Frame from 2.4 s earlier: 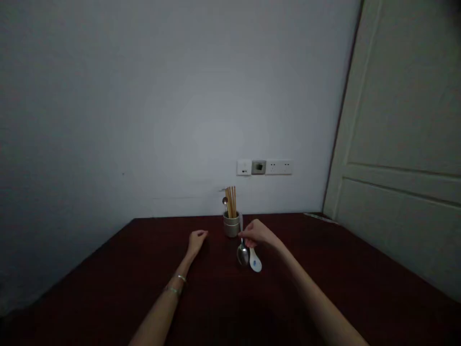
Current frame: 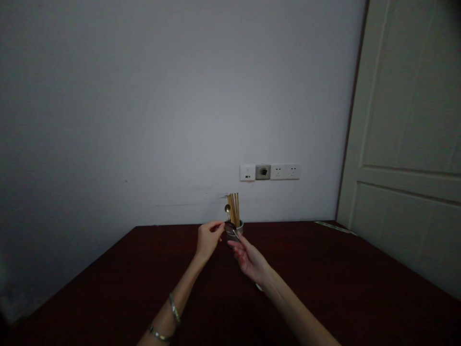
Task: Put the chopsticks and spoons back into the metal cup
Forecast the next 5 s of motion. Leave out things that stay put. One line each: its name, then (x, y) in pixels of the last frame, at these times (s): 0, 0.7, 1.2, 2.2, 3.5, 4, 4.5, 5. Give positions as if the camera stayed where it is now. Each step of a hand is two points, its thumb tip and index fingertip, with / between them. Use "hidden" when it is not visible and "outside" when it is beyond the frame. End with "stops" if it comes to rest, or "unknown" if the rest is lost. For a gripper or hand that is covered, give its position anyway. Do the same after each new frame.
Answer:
oval metal spoon: (233, 232) (235, 252) (236, 236) (234, 216) stops
left hand: (225, 224)/(225, 224) (235, 232)/(237, 235) (222, 227)/(223, 229) (206, 240)/(206, 247) (206, 242)/(206, 249) (207, 242)/(206, 249) (222, 243)/(219, 256) (256, 248)/(252, 256)
right hand: (237, 234)/(230, 244) (240, 235)/(238, 235) (244, 216)/(243, 219) (234, 206)/(235, 209) (256, 221)/(256, 220) (277, 255)/(274, 247) stops

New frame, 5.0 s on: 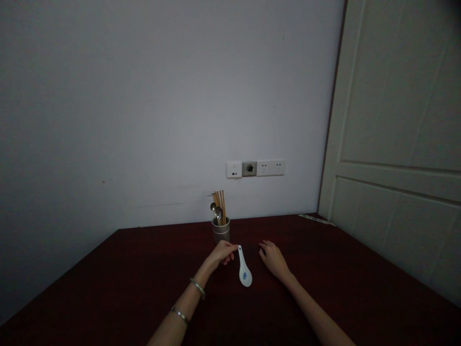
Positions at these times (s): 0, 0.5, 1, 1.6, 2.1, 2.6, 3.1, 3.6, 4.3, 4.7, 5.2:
white ceramic spoon: (244, 270) (244, 270) (236, 250) (228, 242) (229, 234) (231, 236) (232, 230) (225, 207) (221, 221) stops
left hand: (241, 245)/(237, 253) (245, 246)/(238, 252) (234, 225)/(229, 236) (224, 219)/(222, 230) (215, 229)/(213, 238) (232, 251)/(230, 261) (233, 254)/(232, 255) (229, 253)/(229, 259) stops
right hand: (262, 249)/(260, 244) (262, 249)/(259, 244) (262, 249)/(258, 243) (234, 255)/(236, 263) (241, 232)/(239, 235) (234, 219)/(232, 222) (234, 213)/(233, 217) (225, 195)/(225, 197) (223, 214)/(223, 216) stops

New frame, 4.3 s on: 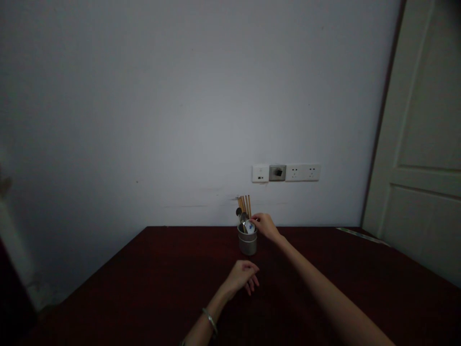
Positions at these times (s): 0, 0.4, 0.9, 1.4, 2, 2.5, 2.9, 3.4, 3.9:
left hand: (260, 266)/(259, 271) (260, 268)/(260, 272) (260, 267)/(259, 272) (259, 270)/(259, 273) (259, 273)/(260, 277) (238, 271)/(242, 268) (241, 282)/(240, 271) (244, 287)/(241, 273) (245, 286)/(241, 272)
right hand: (250, 220)/(250, 222) (251, 222)/(250, 224) (251, 223)/(250, 224) (258, 223)/(256, 219) (277, 272)/(274, 265) (280, 289)/(275, 279) stops

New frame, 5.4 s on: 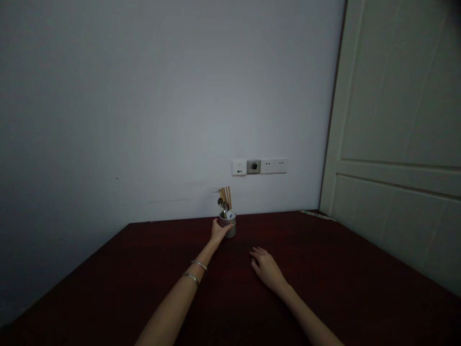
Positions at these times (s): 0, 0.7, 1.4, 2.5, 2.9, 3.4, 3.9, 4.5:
metal cup: (228, 227) (229, 227) (198, 228) (139, 257) stops
long round metal spoon: (220, 204) (220, 204) (220, 204) (220, 204) (220, 204) (220, 204) (220, 204) (131, 235)
left hand: (231, 225)/(220, 218) (234, 222)/(225, 216) (204, 223)/(196, 216) (145, 251)/(136, 243) (145, 252)/(135, 243) (133, 276)/(129, 249) (120, 264)/(119, 255) (121, 265)/(119, 261)
right hand: (254, 259)/(250, 253) (254, 258)/(249, 252) (255, 260)/(250, 254) (255, 267)/(253, 259) (254, 266)/(252, 257) (211, 250)/(206, 241) (134, 220)/(129, 220) (125, 226)/(120, 227)

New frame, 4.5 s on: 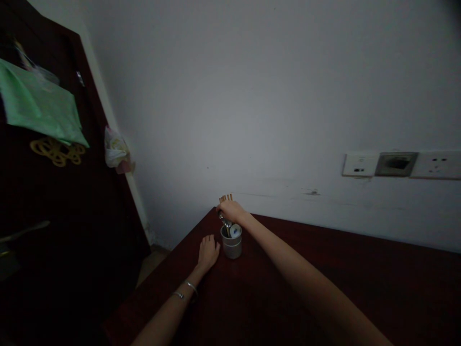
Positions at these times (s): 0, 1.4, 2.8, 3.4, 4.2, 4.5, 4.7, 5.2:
oval metal spoon: (228, 225) (228, 225) (228, 225) (228, 221) (190, 206) (191, 231) (200, 237) (203, 239)
long round metal spoon: (223, 219) (256, 261) (241, 270) stops
left hand: (217, 243)/(215, 238) (217, 243)/(215, 239) (232, 215)/(231, 209) (226, 213)/(230, 214) (173, 206)/(174, 205) (175, 229)/(176, 229) (184, 237)/(184, 236) (189, 239)/(189, 239)
right hand: (223, 212)/(218, 212) (271, 234)/(268, 234) (258, 253)/(257, 253) stops

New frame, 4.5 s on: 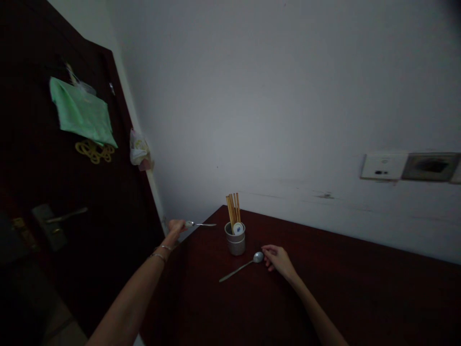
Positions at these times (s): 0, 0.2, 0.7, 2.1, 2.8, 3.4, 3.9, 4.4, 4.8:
white ceramic spoon: (238, 229) (238, 229) (238, 229) (236, 226) (237, 206) (222, 239) (197, 257) (191, 272) (192, 271)
oval metal spoon: (198, 225) (207, 231) (209, 234) stops
left hand: (185, 222)/(185, 222) (193, 230)/(193, 230) (197, 232)/(197, 233) (193, 232)/(196, 236) (203, 208)/(205, 211) (212, 228)/(212, 236) (201, 241)/(194, 250) (200, 254)/(191, 261) (201, 257)/(191, 263)
right hand: (263, 250)/(261, 250) (263, 250)/(261, 249) (263, 250)/(261, 249) (239, 219)/(237, 221) (247, 198)/(245, 196) (231, 246)/(236, 245) (232, 263)/(234, 261) (259, 258)/(258, 259) (247, 219)/(248, 215)

